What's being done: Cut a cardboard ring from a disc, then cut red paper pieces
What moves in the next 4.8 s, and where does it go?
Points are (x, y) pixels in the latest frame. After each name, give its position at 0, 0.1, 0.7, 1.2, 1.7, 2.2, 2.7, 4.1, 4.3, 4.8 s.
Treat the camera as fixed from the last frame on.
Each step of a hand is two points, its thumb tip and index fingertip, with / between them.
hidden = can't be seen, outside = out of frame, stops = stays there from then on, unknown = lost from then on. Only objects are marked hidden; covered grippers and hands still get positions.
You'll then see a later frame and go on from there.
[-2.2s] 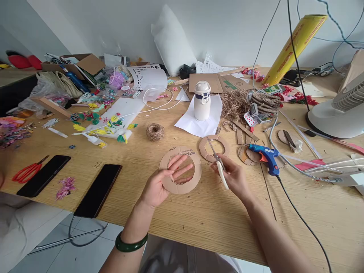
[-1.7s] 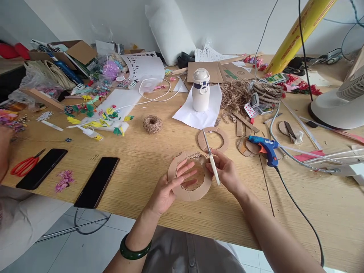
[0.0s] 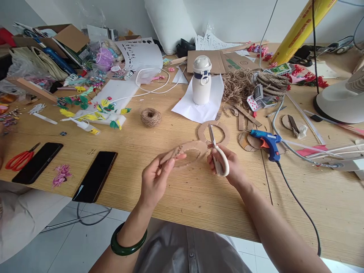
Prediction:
large cardboard ring: (184, 155) (193, 161) (195, 158) (192, 168) (171, 164) (168, 166) (189, 173) (193, 163) stops
white-handled scissors: (218, 153) (219, 155) (222, 152) (216, 155) (223, 154) (230, 168) (215, 166) (198, 200) stops
left hand: (175, 160)/(180, 154) (183, 172)/(186, 163) (171, 164)/(170, 148) (178, 155)/(187, 155) (155, 155)/(164, 155) (150, 160)/(158, 157) (164, 163)/(173, 165) (172, 171)/(173, 171) (173, 172)/(173, 173) (175, 172)/(175, 173)
right hand: (212, 149)/(207, 148) (214, 146)/(208, 152) (211, 154)/(211, 146) (205, 161)/(206, 149) (214, 157)/(210, 149) (216, 167)/(217, 160) (205, 171)/(207, 159) (187, 203)/(197, 207) (188, 204)/(201, 211) (186, 206)/(199, 210)

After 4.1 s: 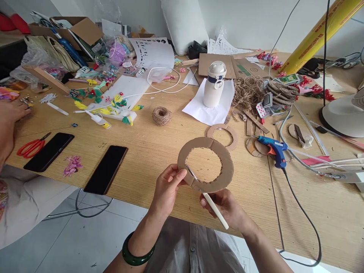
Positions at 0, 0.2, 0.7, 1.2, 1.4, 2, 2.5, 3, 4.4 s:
large cardboard ring: (205, 165) (205, 166) (207, 164) (206, 172) (207, 170) (205, 169) (203, 167) (204, 164) (197, 165)
white-handled scissors: (209, 199) (210, 200) (209, 201) (213, 207) (211, 207) (209, 211) (206, 207) (208, 203) (208, 204)
right hand: (199, 202)/(207, 207) (200, 203)/(211, 211) (197, 205)/(209, 210) (204, 207)/(205, 208) (203, 209)/(207, 210) (202, 208)/(211, 216) (200, 203)/(205, 210) (204, 201)/(203, 202) (202, 202)/(200, 203)

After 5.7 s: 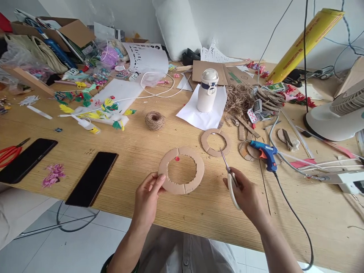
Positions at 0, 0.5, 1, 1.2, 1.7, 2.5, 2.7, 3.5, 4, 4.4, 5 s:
large cardboard ring: (181, 170) (184, 176) (181, 175) (183, 175) (182, 168) (162, 154) (154, 154) (123, 159) (179, 180) (176, 184) (183, 189)
white-handled scissors: (231, 180) (248, 184) (249, 182) (248, 183) (250, 183) (248, 185) (236, 188) (191, 192) (257, 198) (289, 201) (308, 206)
left hand: (166, 176)/(166, 177) (166, 173)/(168, 173) (165, 171)/(167, 171) (168, 171)/(170, 170) (166, 167)/(166, 162) (151, 162)/(149, 158) (143, 164)/(141, 160) (120, 173)/(114, 165) (165, 180)/(165, 170) (163, 181)/(163, 170) (170, 182)/(171, 171)
right hand: (225, 180)/(225, 172) (248, 185)/(250, 176) (248, 183)/(252, 176) (248, 184)/(250, 177) (251, 185)/(253, 176) (249, 188)/(250, 178) (235, 188)/(235, 180) (193, 193)/(197, 184) (258, 201)/(259, 188) (287, 201)/(293, 190) (308, 210)/(311, 199)

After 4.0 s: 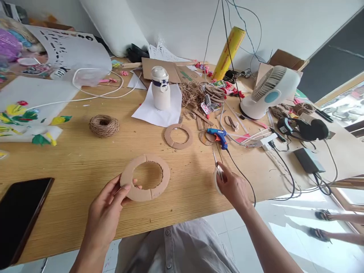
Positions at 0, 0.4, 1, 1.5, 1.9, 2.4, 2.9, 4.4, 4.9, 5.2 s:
large cardboard ring: (145, 177) (144, 183) (154, 185) (163, 184) stops
white-handled scissors: (218, 171) (237, 166) (250, 165) stops
left hand: (130, 183)/(128, 174) (128, 185)/(127, 175) (137, 184)/(137, 174) (146, 180)/(147, 171) (138, 177)/(141, 171) (143, 168)/(150, 157) (164, 150)/(167, 139) (77, 91)/(79, 95) (130, 124)/(130, 126) (93, 122)/(98, 124)
right hand: (218, 173)/(218, 163) (236, 165)/(239, 157) (250, 168)/(251, 160) (206, 163)/(202, 160) (190, 161)/(186, 160) (188, 154)/(182, 153) (189, 138)/(185, 138) (177, 154)/(169, 151) stops

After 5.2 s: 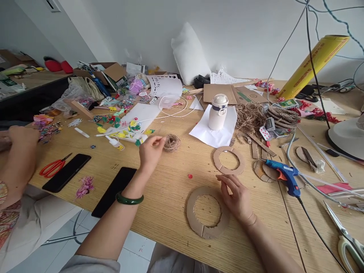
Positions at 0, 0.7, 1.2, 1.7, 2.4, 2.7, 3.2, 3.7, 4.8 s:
ball of jute twine: (171, 143) (178, 139) (199, 171) (213, 173) (215, 175) (218, 173) (219, 171) (222, 171) (173, 149)
left hand: (166, 140)/(168, 141) (178, 135)/(176, 129) (195, 158)/(197, 160) (209, 173)/(211, 164) (212, 169)/(211, 167) (211, 168)/(209, 169) (191, 152)/(192, 150) (177, 145)/(178, 142) (123, 141)/(125, 134)
right hand: (223, 182)/(216, 177) (224, 182)/(217, 176) (215, 191)/(219, 169) (217, 189)/(217, 175) (230, 182)/(219, 173) (230, 180)/(221, 171) (232, 177)/(224, 170) (236, 175)/(225, 168) (175, 141)/(174, 143)

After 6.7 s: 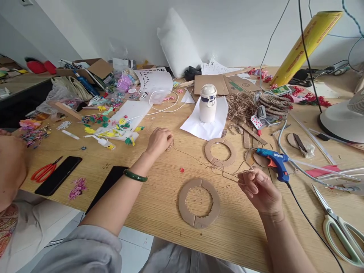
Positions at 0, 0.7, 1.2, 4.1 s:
ball of jute twine: (169, 141) (162, 139) (165, 138) (154, 136)
left hand: (172, 137)/(174, 139) (164, 127)/(165, 128) (161, 126)/(165, 125) (158, 132)/(160, 133)
right hand: (256, 175)/(251, 179) (262, 177)/(256, 181) (267, 175)/(260, 178) (254, 169)/(248, 174)

